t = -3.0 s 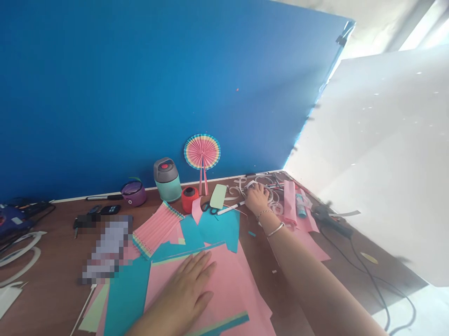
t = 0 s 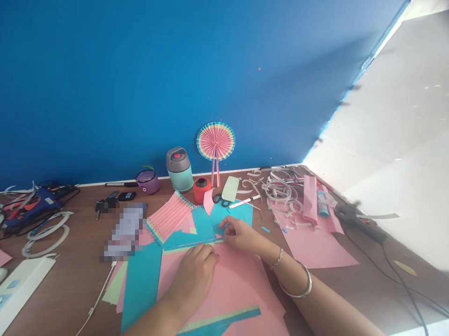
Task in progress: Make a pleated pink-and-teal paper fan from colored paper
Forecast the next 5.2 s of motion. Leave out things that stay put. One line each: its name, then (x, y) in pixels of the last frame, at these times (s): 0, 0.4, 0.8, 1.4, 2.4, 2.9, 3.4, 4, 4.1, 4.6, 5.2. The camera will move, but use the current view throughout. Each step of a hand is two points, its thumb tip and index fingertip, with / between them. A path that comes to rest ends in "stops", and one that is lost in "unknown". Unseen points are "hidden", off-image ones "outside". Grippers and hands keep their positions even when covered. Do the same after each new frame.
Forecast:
left hand: (214, 259)/(223, 265) (211, 261)/(220, 267) (210, 261)/(219, 267) (211, 260)/(220, 265) (209, 261)/(220, 259) (207, 265)/(219, 263) (206, 264)/(220, 256) (204, 265)/(217, 265) stops
right hand: (227, 239)/(221, 231) (228, 239)/(222, 230) (228, 240)/(221, 230) (229, 240)/(221, 230) (228, 240)/(220, 230) (226, 240)/(220, 230) (228, 240)/(221, 230) (235, 238)/(228, 228) (236, 238)/(228, 228) (239, 237)/(229, 227) (241, 236)/(231, 228)

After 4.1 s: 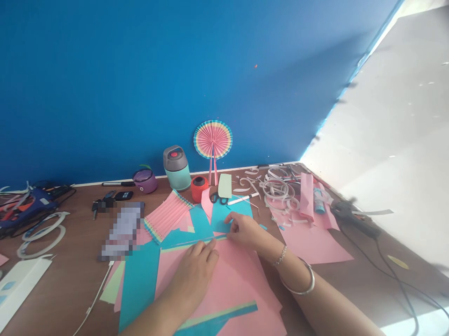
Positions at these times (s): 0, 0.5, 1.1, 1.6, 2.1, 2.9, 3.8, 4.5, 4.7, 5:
left hand: (201, 263)/(215, 261) (202, 264)/(214, 262) (202, 263)/(213, 263) (202, 263)/(214, 262) (201, 264)/(213, 264) (201, 262)/(214, 264) (199, 236)/(203, 243) stops
right hand: (233, 236)/(226, 226) (236, 235)/(227, 225) (238, 233)/(229, 226) (239, 234)/(229, 225) (242, 233)/(235, 224) (222, 237)/(225, 235) (225, 231)/(223, 235) (237, 211)/(229, 206) (228, 209)/(220, 206) (227, 205)/(221, 203)

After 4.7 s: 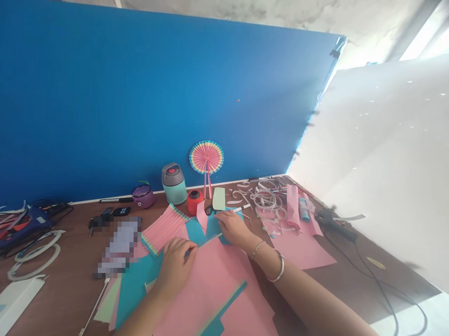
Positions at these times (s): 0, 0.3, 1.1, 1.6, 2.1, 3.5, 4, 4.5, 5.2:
pink paper sheet with teal and green borders: (201, 286) (200, 284) (201, 285) (198, 278) (198, 277) (200, 278) (200, 277) (202, 259) (202, 256)
black-handled scissors: (213, 210) (214, 211) (229, 214) (231, 228) (226, 235) (226, 234) (224, 230) (237, 217) (237, 214)
left hand: (194, 248)/(196, 254) (195, 248)/(197, 254) (193, 246)/(196, 252) (190, 241)/(191, 247) (189, 240)/(190, 246) (190, 241)/(192, 247) (191, 240)/(191, 247) (183, 234)/(186, 236) (184, 234)/(187, 232)
right hand: (222, 221)/(214, 219) (221, 217)/(215, 215) (230, 221)/(228, 214) (232, 239)/(227, 231) (232, 245)/(221, 240) (226, 246)/(221, 243) (229, 240)/(223, 236) (239, 226)/(239, 219) (226, 222)/(234, 231)

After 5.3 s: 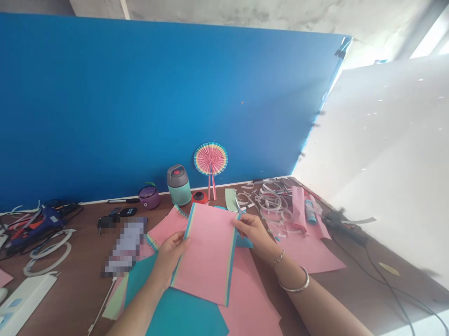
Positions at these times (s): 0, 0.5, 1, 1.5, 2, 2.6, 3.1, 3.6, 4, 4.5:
black-handled scissors: (241, 214) (241, 214) (242, 218) (244, 214) (249, 225) stops
right hand: (232, 220)/(242, 232) (244, 211)/(242, 222) (246, 224)/(246, 220) (244, 218)/(241, 209) (249, 233)/(244, 227) (248, 235)/(244, 230) stops

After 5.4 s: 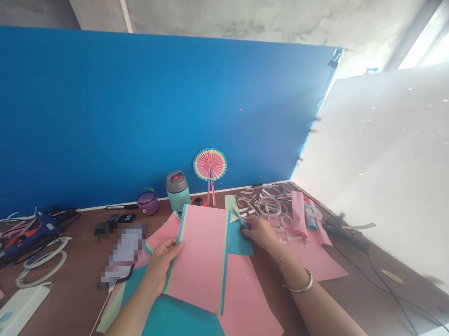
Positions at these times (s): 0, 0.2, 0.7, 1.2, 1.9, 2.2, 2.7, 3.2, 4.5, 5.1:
pink paper sheet with teal and green borders: (200, 257) (200, 250) (203, 244) (205, 256) (209, 254) (211, 252) (211, 243) (209, 238) (208, 232) (209, 232)
left hand: (187, 243)/(187, 242) (186, 242)/(187, 239) (187, 241)/(187, 239) (182, 247)/(182, 243) (184, 257)/(193, 253) (189, 258)/(196, 249) (205, 280)/(211, 260) (203, 264)/(208, 261) (195, 261)/(195, 269) (194, 259)/(190, 267)
right hand: (247, 232)/(245, 224) (241, 217)/(240, 227) (222, 251)/(239, 250) (229, 235)/(224, 238) (232, 251)/(219, 242) (234, 248)/(221, 246) (242, 243)/(223, 236) (242, 258)/(219, 240) (235, 248)/(232, 254) (237, 250)/(236, 252)

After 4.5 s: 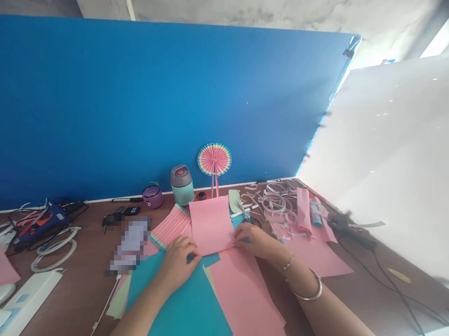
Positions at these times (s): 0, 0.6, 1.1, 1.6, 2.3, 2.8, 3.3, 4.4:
left hand: (199, 254)/(198, 261) (198, 252)/(194, 259) (197, 252)/(192, 260) (196, 252)/(192, 260) (196, 251)/(192, 260) (197, 252)/(192, 261) (196, 251)/(193, 260) (190, 247)/(199, 241)
right hand: (238, 243)/(235, 249) (240, 244)/(239, 246) (241, 243)/(242, 248) (241, 243)/(241, 248) (241, 244)/(242, 248) (241, 245)/(241, 250) (241, 244)/(242, 249) (239, 254)/(226, 258)

